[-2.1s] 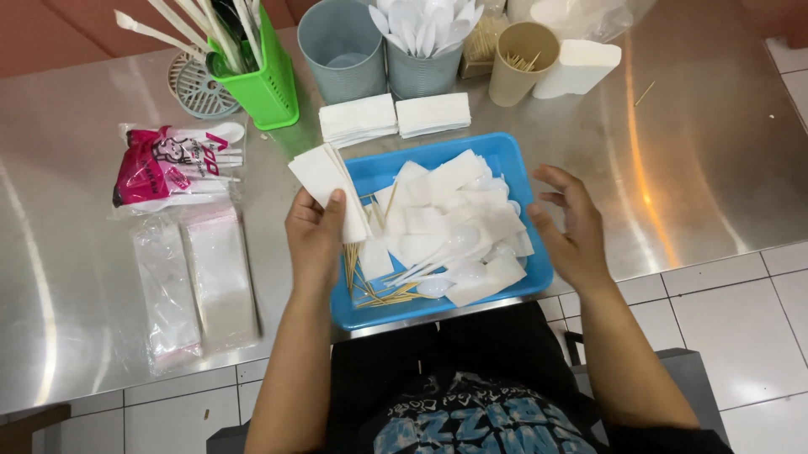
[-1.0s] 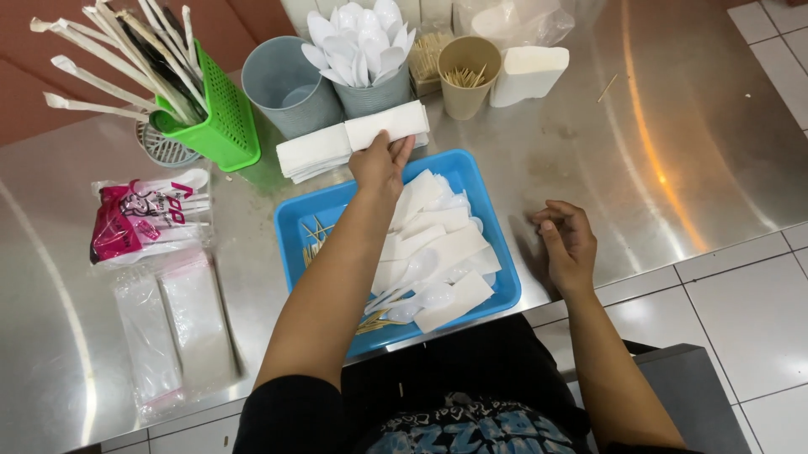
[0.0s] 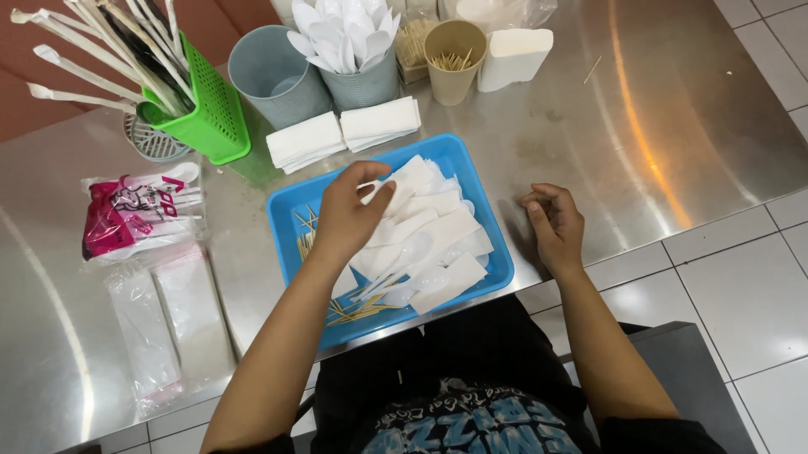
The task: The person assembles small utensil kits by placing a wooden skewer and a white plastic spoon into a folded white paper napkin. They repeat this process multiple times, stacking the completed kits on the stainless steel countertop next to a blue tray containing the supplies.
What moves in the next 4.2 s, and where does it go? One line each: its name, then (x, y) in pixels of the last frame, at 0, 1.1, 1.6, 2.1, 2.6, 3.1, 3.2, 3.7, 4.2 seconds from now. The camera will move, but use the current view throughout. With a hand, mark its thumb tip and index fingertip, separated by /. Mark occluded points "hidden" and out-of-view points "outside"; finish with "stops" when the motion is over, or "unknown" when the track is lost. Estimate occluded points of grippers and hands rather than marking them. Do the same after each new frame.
stack of folded white napkins: hidden (307, 197) (301, 306) (309, 307) (331, 267) (318, 257) stops
folded white napkin: hidden hidden hidden (384, 233) (372, 205) (322, 255) (321, 257) (308, 255) (312, 257)
left hand: (392, 186)/(388, 170) (298, 184)/(320, 186) (285, 279)/(301, 254) (296, 294)/(305, 266) (316, 244)/(323, 220) (301, 237)/(318, 208) (294, 241)/(315, 206) (258, 256)/(309, 199) (259, 266)/(309, 201)
right hand: (533, 200)/(534, 186) (531, 204)/(531, 190) (428, 225)/(417, 216) (403, 219)/(398, 221) (393, 201)/(390, 195) (340, 256)/(342, 248) (337, 257)/(339, 250) (324, 256)/(326, 249) (330, 260)/(335, 254)

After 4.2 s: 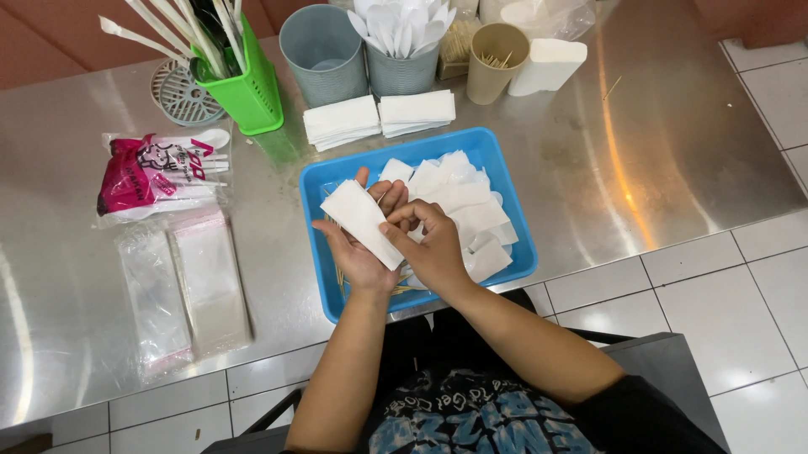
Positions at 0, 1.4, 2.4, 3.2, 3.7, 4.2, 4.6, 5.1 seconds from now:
stack of folded white napkins: (362, 223) (366, 219) (358, 228) (362, 238) (386, 216) (374, 201) stops
folded white napkin: hidden (403, 182) (418, 226) (362, 238) (386, 216) hidden hidden hidden
folded white napkin: hidden hidden hidden (470, 186) (435, 175) (373, 195) stops
left hand: (311, 227)/(362, 170) (345, 214)/(361, 194) (350, 224)/(356, 201) (351, 232)/(357, 209) (365, 208)/(382, 188) (362, 197)/(383, 188) (359, 195)/(383, 183) (358, 195)/(384, 180)
right hand: (381, 228)/(386, 223) (411, 186)/(409, 182) (407, 227)/(395, 208) (482, 184)/(477, 174) (447, 177)/(448, 171) (389, 205)/(390, 213) (386, 214)/(387, 220) (382, 214)/(385, 219)

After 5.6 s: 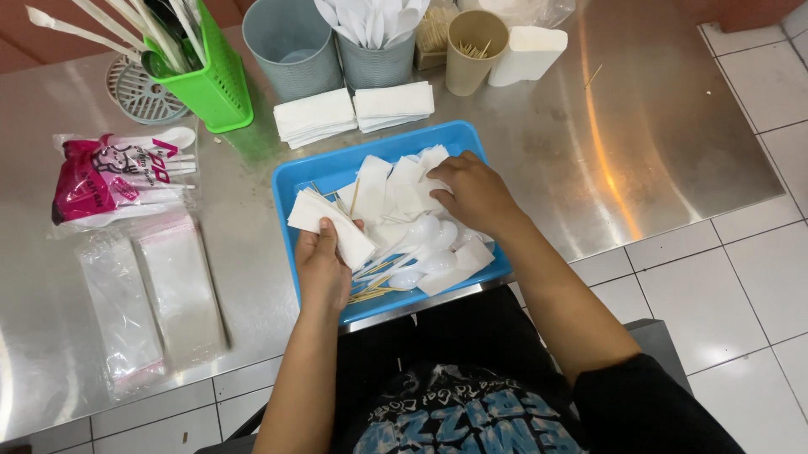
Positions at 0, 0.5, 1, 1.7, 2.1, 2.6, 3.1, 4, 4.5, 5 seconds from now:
stack of folded white napkins: (332, 227) (338, 241) (358, 232) (356, 199) (358, 194) (353, 200) (312, 123) (311, 107) (314, 113) (314, 115)
folded white napkin: (332, 227) (338, 241) (358, 232) hidden hidden hidden hidden hidden hidden hidden
folded white napkin: (427, 187) (419, 186) (383, 190) (357, 194) (357, 190) (353, 201) (312, 123) hidden hidden hidden
left hand: (323, 218)/(328, 207) (337, 226)/(348, 218) (345, 222)/(355, 215) (364, 219)/(373, 206) (362, 215)/(372, 200) (338, 189)/(351, 180) (297, 138)/(280, 124) (287, 106)/(287, 119) (283, 134)/(296, 130) (281, 186)/(256, 160)
right hand: (438, 192)/(431, 180) (441, 196)/(440, 190) (402, 205)/(405, 208) (374, 214)/(367, 208) (365, 225)/(360, 210) (368, 185)/(368, 149) (338, 111)/(342, 90) (339, 102)/(341, 106) (347, 113)/(343, 112) (378, 187)/(365, 177)

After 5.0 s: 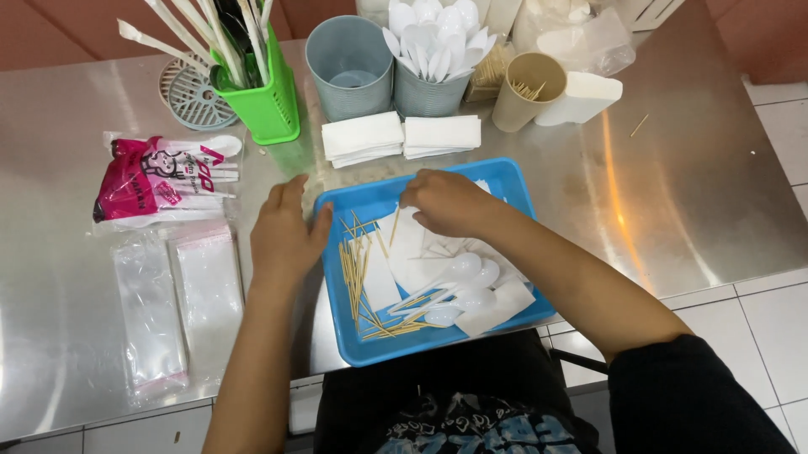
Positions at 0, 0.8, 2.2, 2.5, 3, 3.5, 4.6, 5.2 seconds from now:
stack of folded white napkins: hidden (410, 244) (433, 286) (418, 277) (379, 273) (347, 285) (389, 235) (386, 234)
left hand: (325, 207)/(303, 179) (423, 264)/(390, 211) (395, 249)/(417, 242) (397, 259)/(431, 250) (376, 266)/(395, 250) (341, 277)/(356, 264) (388, 249)/(396, 221) (401, 260)/(402, 235)
right hand: (420, 216)/(408, 204) (428, 227)/(421, 222) (437, 261)/(428, 262) (414, 243)/(410, 241) (409, 207)/(408, 199) (422, 226)/(405, 207) (421, 239)/(410, 196) (397, 243)/(394, 206)

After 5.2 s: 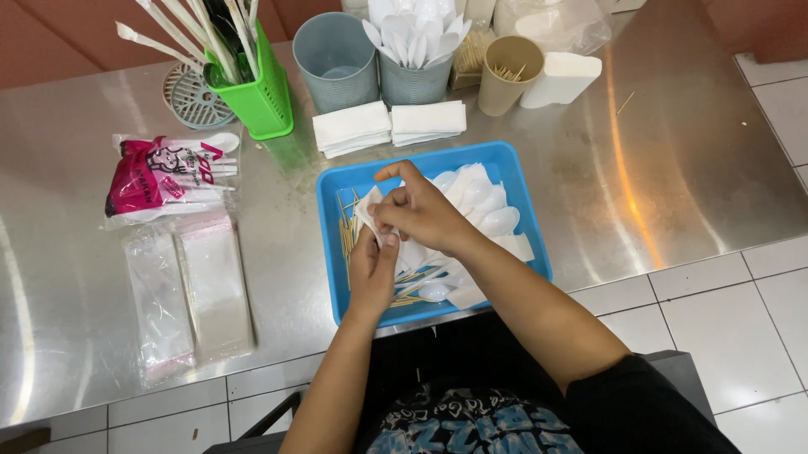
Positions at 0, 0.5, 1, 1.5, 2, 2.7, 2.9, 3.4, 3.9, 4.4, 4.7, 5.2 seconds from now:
stack of folded white napkins: (371, 212) (424, 226) (450, 139) (441, 184) (436, 120) (428, 116) stops
folded white napkin: hidden hidden hidden hidden hidden hidden (386, 249) (388, 241) (391, 233) (391, 234) (378, 246) (359, 247)
left hand: (388, 237)/(389, 215) (432, 220)/(442, 219) (461, 154)/(452, 157) (441, 171)/(435, 168) (410, 124)/(404, 109) (397, 107)/(387, 94) (386, 147)/(383, 135) (396, 244)/(374, 238) (388, 250)/(385, 253) (409, 254)/(388, 234) (384, 235)/(381, 223) (362, 236)/(363, 228)
right hand: (378, 216)/(375, 183) (436, 203)/(430, 192) (465, 114)/(466, 105) (451, 197)/(442, 172) (461, 118)/(463, 106) (457, 110)/(475, 93) (487, 145)/(503, 125) (487, 245)/(496, 224) (411, 254)/(412, 240) (404, 231)/(412, 241) (399, 218)/(396, 226) (421, 244)/(413, 236)

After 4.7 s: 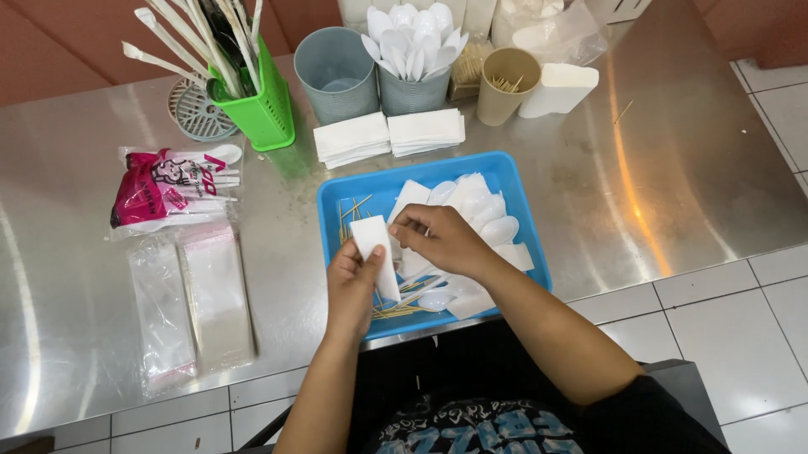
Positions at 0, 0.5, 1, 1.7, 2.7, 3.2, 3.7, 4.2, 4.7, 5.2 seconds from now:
folded white napkin: (376, 256) (357, 257) (398, 229) (411, 229) (382, 253) (404, 253) (431, 236) (417, 241) (421, 234) (423, 257)
folded white napkin: hidden (407, 260) (461, 197) (421, 224) (383, 253) (404, 252) (431, 236) hidden hidden hidden
folded white napkin: (486, 293) (486, 293) (486, 293) (486, 293) (486, 293) (494, 280) (489, 247) (451, 247) (459, 241) (431, 234)
left hand: (382, 246)/(380, 233) (360, 247)/(361, 239) (389, 212)/(409, 217) (395, 221)/(419, 227) (379, 244)/(388, 237) (400, 243)/(410, 237) (424, 223)/(444, 224) (415, 233)/(432, 231) (406, 237)/(423, 243) (409, 224)/(427, 207)
right hand: (397, 230)/(394, 236) (419, 254)/(412, 246) (469, 170)/(469, 171) (416, 198)/(421, 200) (528, 291)/(515, 270) (525, 268)/(516, 248) (509, 234)/(495, 231) (451, 205)/(447, 201) (455, 209)/(454, 195) (458, 220)/(459, 203)

